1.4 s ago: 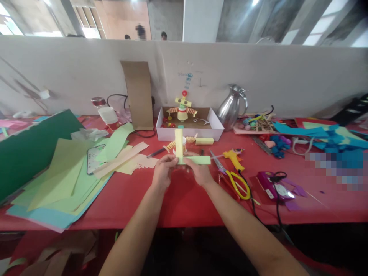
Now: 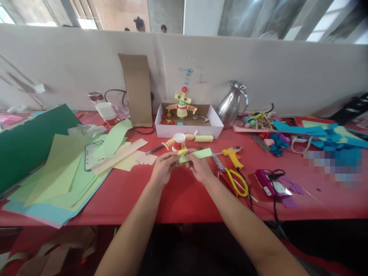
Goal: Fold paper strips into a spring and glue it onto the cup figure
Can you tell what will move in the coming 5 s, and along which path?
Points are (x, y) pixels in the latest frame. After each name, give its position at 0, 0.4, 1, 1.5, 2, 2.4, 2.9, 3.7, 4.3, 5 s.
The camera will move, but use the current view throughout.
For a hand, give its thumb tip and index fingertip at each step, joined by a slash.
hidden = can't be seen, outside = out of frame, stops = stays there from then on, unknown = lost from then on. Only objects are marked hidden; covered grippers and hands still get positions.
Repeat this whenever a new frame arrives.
yellow and green paper strips: (186, 156) (186, 161) (183, 152) (186, 155) (186, 154) (185, 152) (183, 153) (184, 166) (182, 155) (182, 153)
right hand: (186, 155)/(186, 154) (186, 155)/(185, 154) (182, 156)/(180, 153) (185, 156)/(182, 156) (182, 160)/(181, 159) (181, 161)/(180, 160) (183, 161)/(182, 158) (187, 161)/(184, 160) (192, 148)/(191, 142) (182, 157)/(179, 156)

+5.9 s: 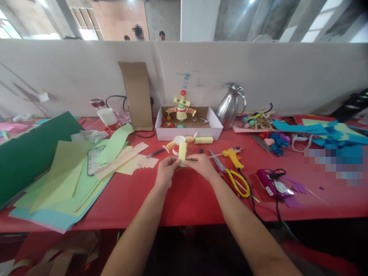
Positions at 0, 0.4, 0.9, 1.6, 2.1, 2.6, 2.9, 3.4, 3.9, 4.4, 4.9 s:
yellow and green paper strips: (182, 156) (182, 156) (183, 156) (183, 159) (185, 165) (184, 157) (184, 157) (184, 154) (181, 156) stops
left hand: (183, 159)/(180, 160) (183, 160)/(180, 160) (183, 160)/(181, 160) (184, 161)/(180, 160) (182, 163)/(183, 161) (180, 159)/(177, 158) (181, 158)/(176, 153) (181, 159)/(180, 156) (179, 159)/(178, 161) (182, 160)/(179, 163) (181, 160)/(180, 160)
right hand: (183, 163)/(181, 160) (183, 163)/(183, 160) (185, 160)/(184, 158) (185, 162)/(185, 159) (188, 162)/(187, 160) (189, 155)/(188, 149) (181, 159)/(180, 157) (181, 160)/(179, 157) (180, 161)/(181, 166) (180, 163)/(181, 166) (181, 160)/(181, 160)

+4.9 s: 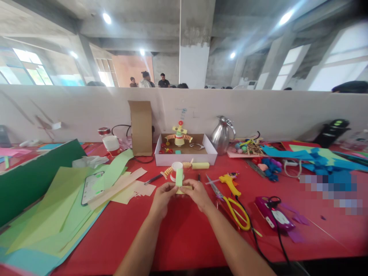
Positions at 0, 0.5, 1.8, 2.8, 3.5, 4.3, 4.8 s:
yellow and green paper strips: (179, 182) (179, 183) (182, 192) (185, 186) (182, 184) (181, 184) (180, 189)

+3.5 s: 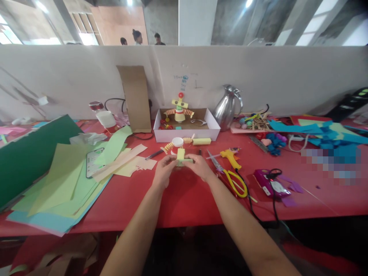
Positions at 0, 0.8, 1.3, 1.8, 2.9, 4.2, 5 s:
right hand: (182, 162)/(180, 161) (182, 161)/(182, 157) (185, 161)/(183, 158) (183, 158)/(183, 152) (181, 159)/(181, 158) (184, 160)/(183, 160) (178, 165)/(179, 154)

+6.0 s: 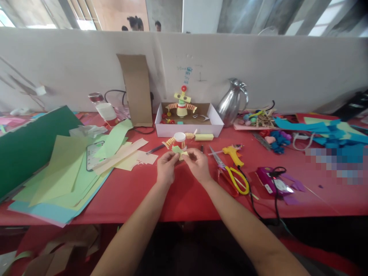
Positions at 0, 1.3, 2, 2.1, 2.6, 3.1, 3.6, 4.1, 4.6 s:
yellow and green paper strips: (180, 153) (180, 153) (180, 157) (180, 156) (183, 159) (184, 161) (183, 156) (183, 154) (181, 154)

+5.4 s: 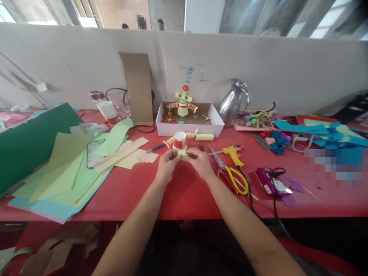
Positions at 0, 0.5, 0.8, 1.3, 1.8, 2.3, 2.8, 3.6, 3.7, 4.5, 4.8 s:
left hand: (182, 155)/(180, 155) (182, 156)/(180, 153) (182, 156)/(179, 154) (183, 155)/(180, 152) (179, 154)/(182, 153) (183, 155)/(183, 149) (180, 154)/(178, 147) (182, 157)/(179, 144) (182, 158)/(179, 144) (181, 156)/(180, 149) (180, 154)/(179, 152)
right hand: (182, 157)/(182, 154) (183, 157)/(184, 153) (184, 157)/(185, 153) (184, 155)/(184, 151) (189, 145)/(183, 155) (183, 156)/(183, 150) (182, 157)/(184, 149) (183, 157)/(186, 145) (183, 157)/(186, 143) (183, 156)/(185, 147) (182, 156)/(183, 152)

